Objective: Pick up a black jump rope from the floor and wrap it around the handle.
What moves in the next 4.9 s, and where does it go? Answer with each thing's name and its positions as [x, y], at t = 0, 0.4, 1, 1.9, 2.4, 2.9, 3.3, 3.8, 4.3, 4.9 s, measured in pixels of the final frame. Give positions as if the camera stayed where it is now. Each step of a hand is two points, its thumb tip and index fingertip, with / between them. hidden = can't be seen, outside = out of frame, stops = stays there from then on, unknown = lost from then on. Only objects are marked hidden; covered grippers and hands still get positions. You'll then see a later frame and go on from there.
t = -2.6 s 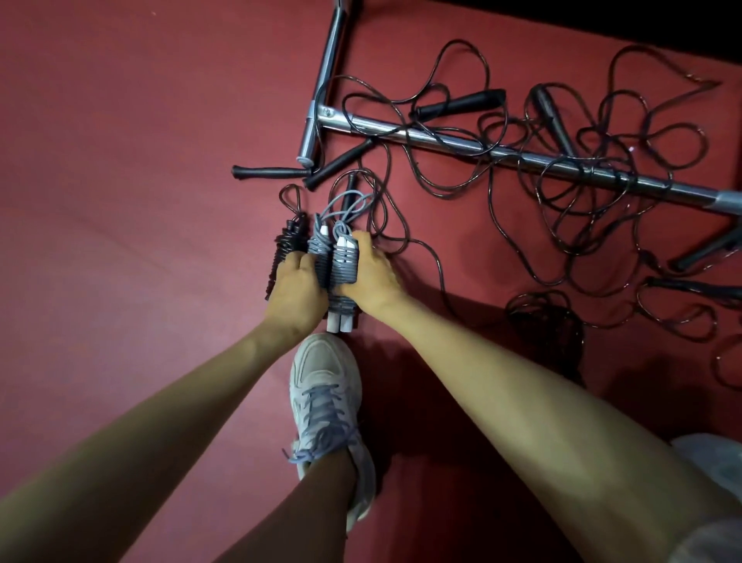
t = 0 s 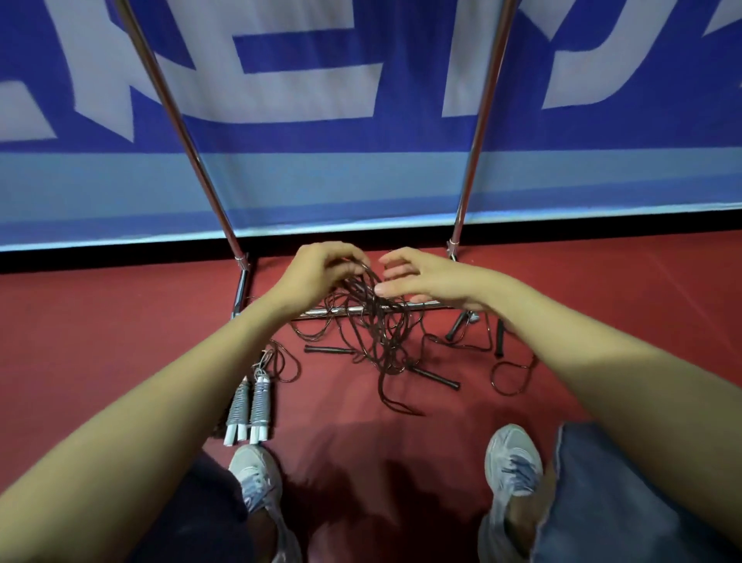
black jump rope: [380, 325] [365, 313] [378, 322] [351, 313] [376, 286] [367, 304] [336, 309] [370, 306] [381, 284] [374, 289]
left hand: [355, 271]/[365, 270] [345, 252]/[352, 248] [374, 277]/[374, 280] [318, 217]/[319, 225] [374, 267]/[380, 286] [363, 287]/[361, 284] [325, 277]/[307, 293] [372, 227]/[368, 256] [364, 303]/[355, 307] [342, 222]/[348, 224]
right hand: [377, 297]/[372, 269] [391, 313]/[393, 307] [375, 277]/[375, 259] [339, 313]/[343, 292] [371, 227]/[370, 233] [410, 241]/[406, 243] [451, 241]/[449, 243] [392, 285]/[390, 224] [400, 206]/[408, 204] [406, 275]/[414, 266]

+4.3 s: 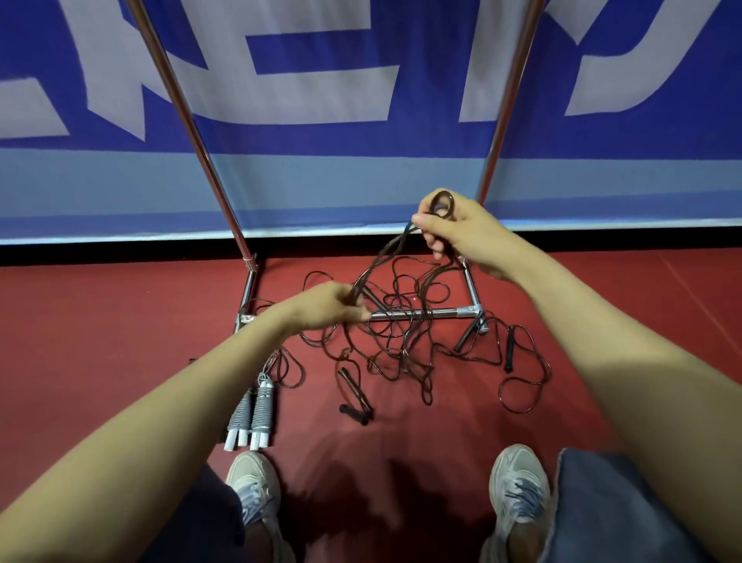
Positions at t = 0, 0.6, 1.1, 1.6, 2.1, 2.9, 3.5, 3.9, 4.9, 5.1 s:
black jump rope: [388, 302] [381, 307] [381, 326] [384, 288] [400, 304] [393, 313] [387, 319] [383, 329] [366, 316] [381, 311]
left hand: [370, 318]/[360, 322] [350, 235]/[356, 237] [404, 279]/[402, 277] [353, 230]/[356, 244] [388, 330]/[381, 335] [376, 272]/[375, 276] [378, 251]/[377, 263] [355, 287]/[353, 290] [374, 260]/[374, 264] [381, 257]/[380, 259]
right hand: [411, 220]/[420, 218] [415, 292]/[424, 282] [395, 271]/[391, 267] [450, 259]/[449, 248] [440, 207]/[427, 209] [395, 226]/[390, 237] [388, 252]/[388, 262] [427, 264]/[422, 220] [412, 288]/[424, 247] [375, 298]/[390, 296]

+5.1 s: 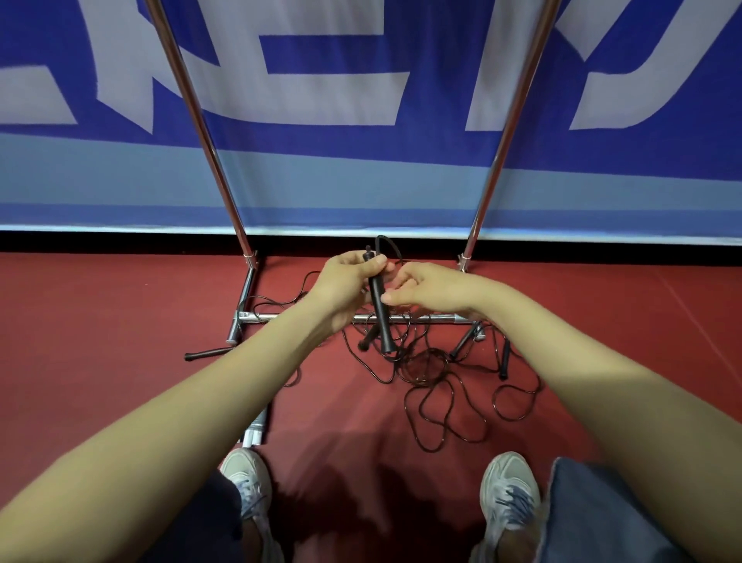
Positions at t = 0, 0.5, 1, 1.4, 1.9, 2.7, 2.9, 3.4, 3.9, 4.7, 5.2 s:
black jump rope: [383, 313] [387, 301] [393, 305] [390, 295] [396, 278] [414, 268] [414, 267] [413, 210] [421, 195] [424, 197] [388, 214]
left hand: [385, 260]/[384, 262] [380, 244]/[379, 248] [406, 276]/[415, 268] [388, 250]/[396, 246] [366, 229]/[375, 246] [350, 225]/[346, 231] [359, 234]/[356, 242] [382, 217]/[387, 195] [428, 221]/[424, 211] [420, 244]/[427, 237] [359, 202]/[371, 204]
right hand: [378, 300]/[392, 299] [380, 279]/[379, 283] [420, 229]/[414, 237] [383, 250]/[377, 263] [378, 275]/[371, 270] [420, 274]/[392, 238] [421, 280]/[394, 238] [432, 219]/[424, 165] [420, 199]/[437, 153] [407, 209]/[423, 179] [389, 242]/[384, 178]

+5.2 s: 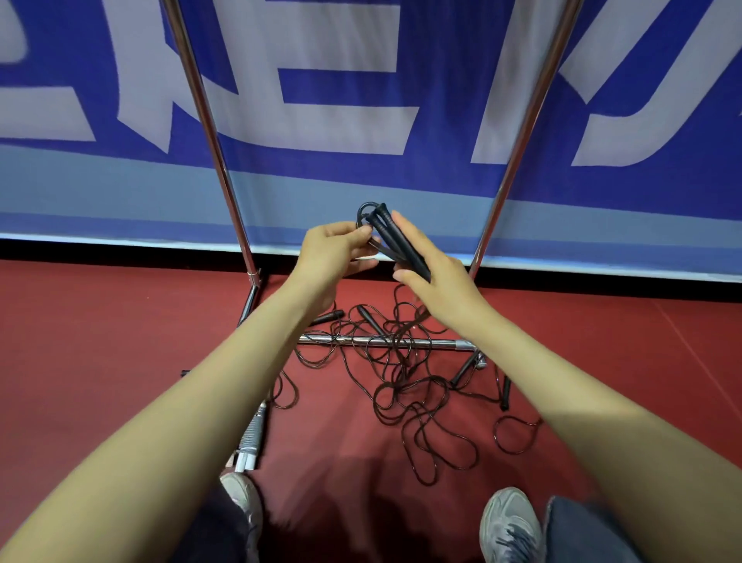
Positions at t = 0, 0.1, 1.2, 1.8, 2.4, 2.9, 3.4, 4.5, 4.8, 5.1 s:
black jump rope: [397, 244] [393, 247] [400, 279] [394, 262] [391, 243] [389, 254] [386, 240] [363, 352] [378, 319] [394, 310]
left hand: [369, 230]/[380, 233] [359, 231]/[375, 230] [360, 244]/[366, 256] [349, 211]/[356, 225] [378, 234]/[390, 226] [383, 235]/[386, 241] [377, 209]/[376, 218] [370, 305]/[352, 315] [384, 279]/[384, 295] [407, 282]/[416, 282]
right hand: [397, 271]/[394, 208] [395, 276]/[388, 211] [398, 307]/[385, 244] [395, 286]/[384, 231] [390, 272]/[392, 212] [388, 279]/[391, 217] [387, 265]/[379, 243] [389, 353]/[350, 333] [395, 326]/[384, 308] [396, 314]/[402, 300]

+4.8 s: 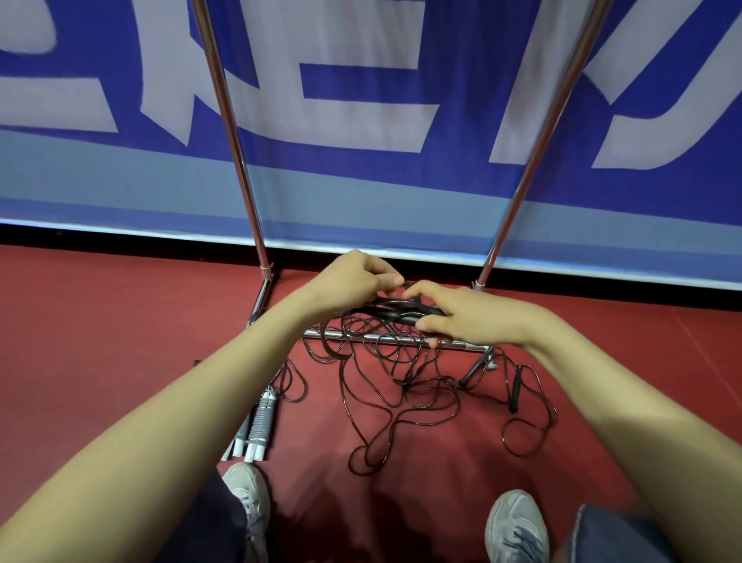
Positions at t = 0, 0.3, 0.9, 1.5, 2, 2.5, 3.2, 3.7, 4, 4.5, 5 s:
black jump rope: [394, 316] [411, 308] [423, 238] [396, 264] [410, 303] [431, 231] [439, 224] [437, 210] [428, 228] [411, 304] [429, 240]
left hand: [402, 276]/[401, 292] [425, 280]/[434, 280] [423, 270]/[422, 285] [402, 281]/[401, 285] [422, 272]/[417, 280] [424, 244]/[443, 230] [434, 246]/[443, 217] [428, 240]/[438, 269] [414, 273]/[425, 282] [419, 280]/[414, 281] [432, 259]/[433, 262]
right hand: [412, 323]/[400, 305] [412, 311]/[418, 298] [438, 259]/[447, 239] [432, 262]/[424, 253] [420, 305]/[428, 282] [437, 243]/[443, 223] [441, 235]/[447, 223] [453, 217]/[457, 206] [450, 222]/[458, 223] [419, 310]/[420, 297] [437, 252]/[432, 231]

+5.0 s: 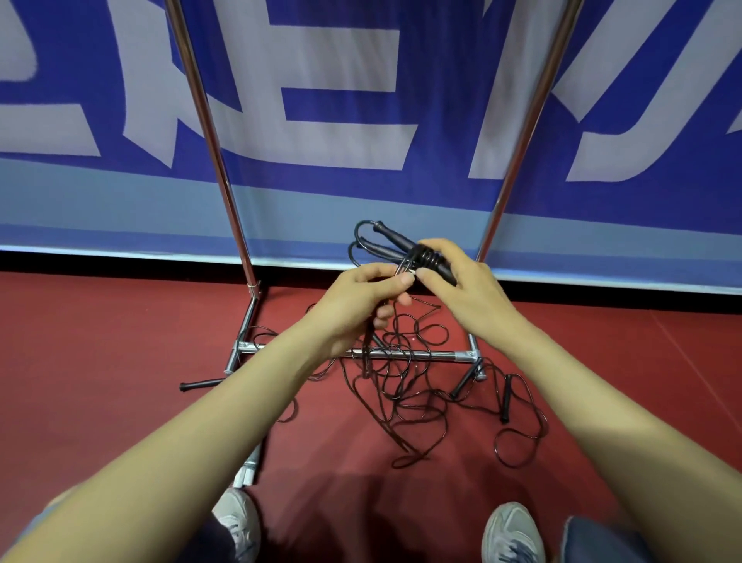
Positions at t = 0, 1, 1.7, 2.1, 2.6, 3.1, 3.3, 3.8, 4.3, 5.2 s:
black jump rope: [410, 258] [397, 276] [409, 315] [428, 255] [428, 233] [430, 229] [408, 267] [410, 316] [425, 255] [425, 256]
left hand: [414, 276]/[415, 278] [387, 283]/[384, 287] [403, 294]/[403, 298] [406, 270]/[415, 284] [409, 265]/[398, 282] [402, 275]/[406, 300] [394, 283]/[387, 297] [406, 295]/[404, 296] [388, 244]/[391, 263] [400, 262]/[405, 241]
right hand: [418, 268]/[413, 249] [429, 267]/[406, 261] [405, 327]/[401, 306] [433, 265]/[431, 228] [437, 247]/[440, 222] [445, 239]/[437, 219] [438, 268]/[414, 255] [415, 324]/[414, 299] [432, 266]/[423, 217] [431, 268]/[420, 232]

